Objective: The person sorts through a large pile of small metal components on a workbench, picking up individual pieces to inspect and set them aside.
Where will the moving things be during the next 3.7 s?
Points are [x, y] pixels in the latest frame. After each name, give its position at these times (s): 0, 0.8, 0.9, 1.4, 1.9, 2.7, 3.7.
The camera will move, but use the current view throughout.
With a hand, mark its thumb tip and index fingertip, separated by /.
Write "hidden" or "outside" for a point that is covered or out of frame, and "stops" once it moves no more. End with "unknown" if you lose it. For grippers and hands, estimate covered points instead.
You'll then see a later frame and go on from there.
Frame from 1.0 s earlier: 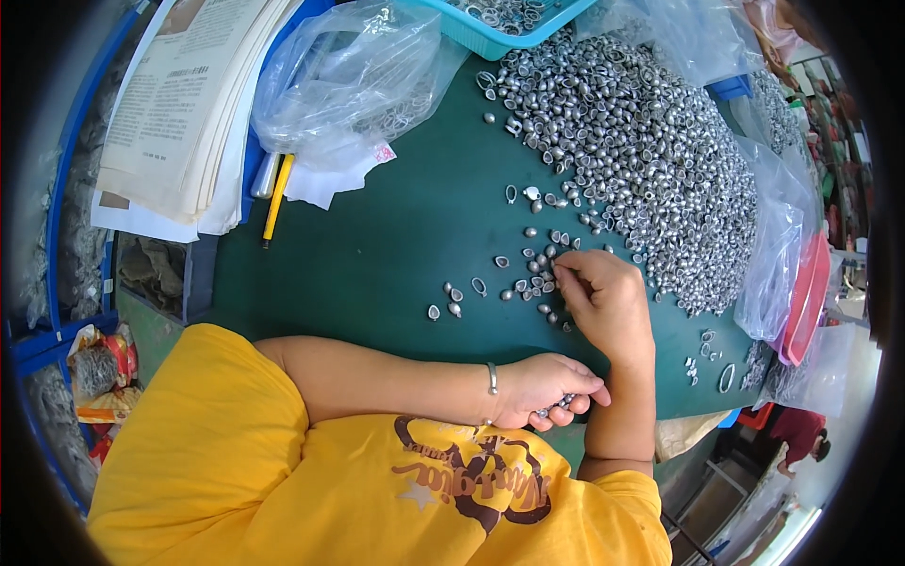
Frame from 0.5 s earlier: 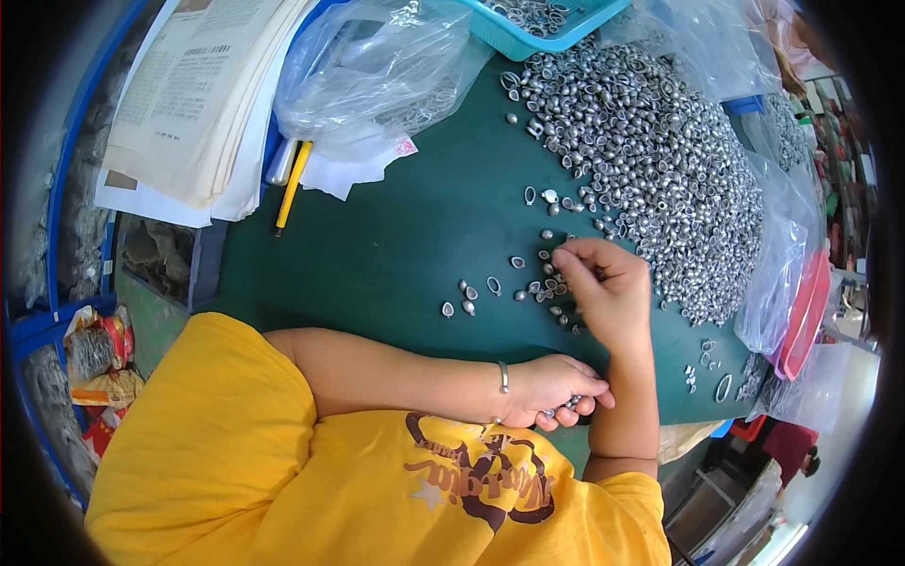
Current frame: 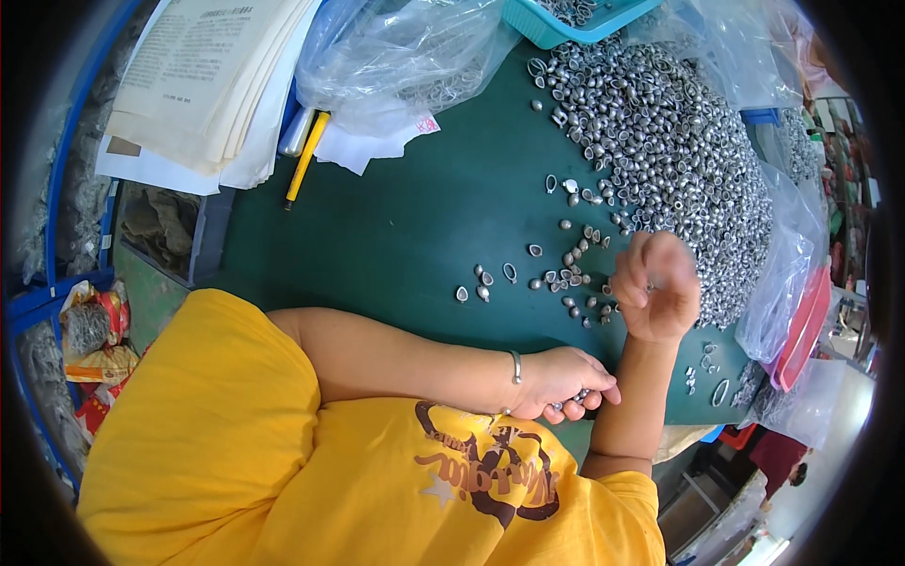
rounded silver metal piece: [484, 294] [484, 294] [484, 294] [484, 294] [484, 294] [484, 291] [548, 276]
hollow silver metal shell: [486, 279] [486, 279] [486, 279] [500, 279] [512, 278] hidden hidden
small silver metal bead: [478, 270] [478, 270] [478, 270] [478, 270] [504, 271] hidden hidden
right hand: [646, 259]/[637, 263] [624, 287]/[626, 294] [569, 294]/[573, 290] [499, 279]/[501, 270] [529, 258]/[532, 254] [500, 300]/[505, 285] [565, 272]/[551, 282]

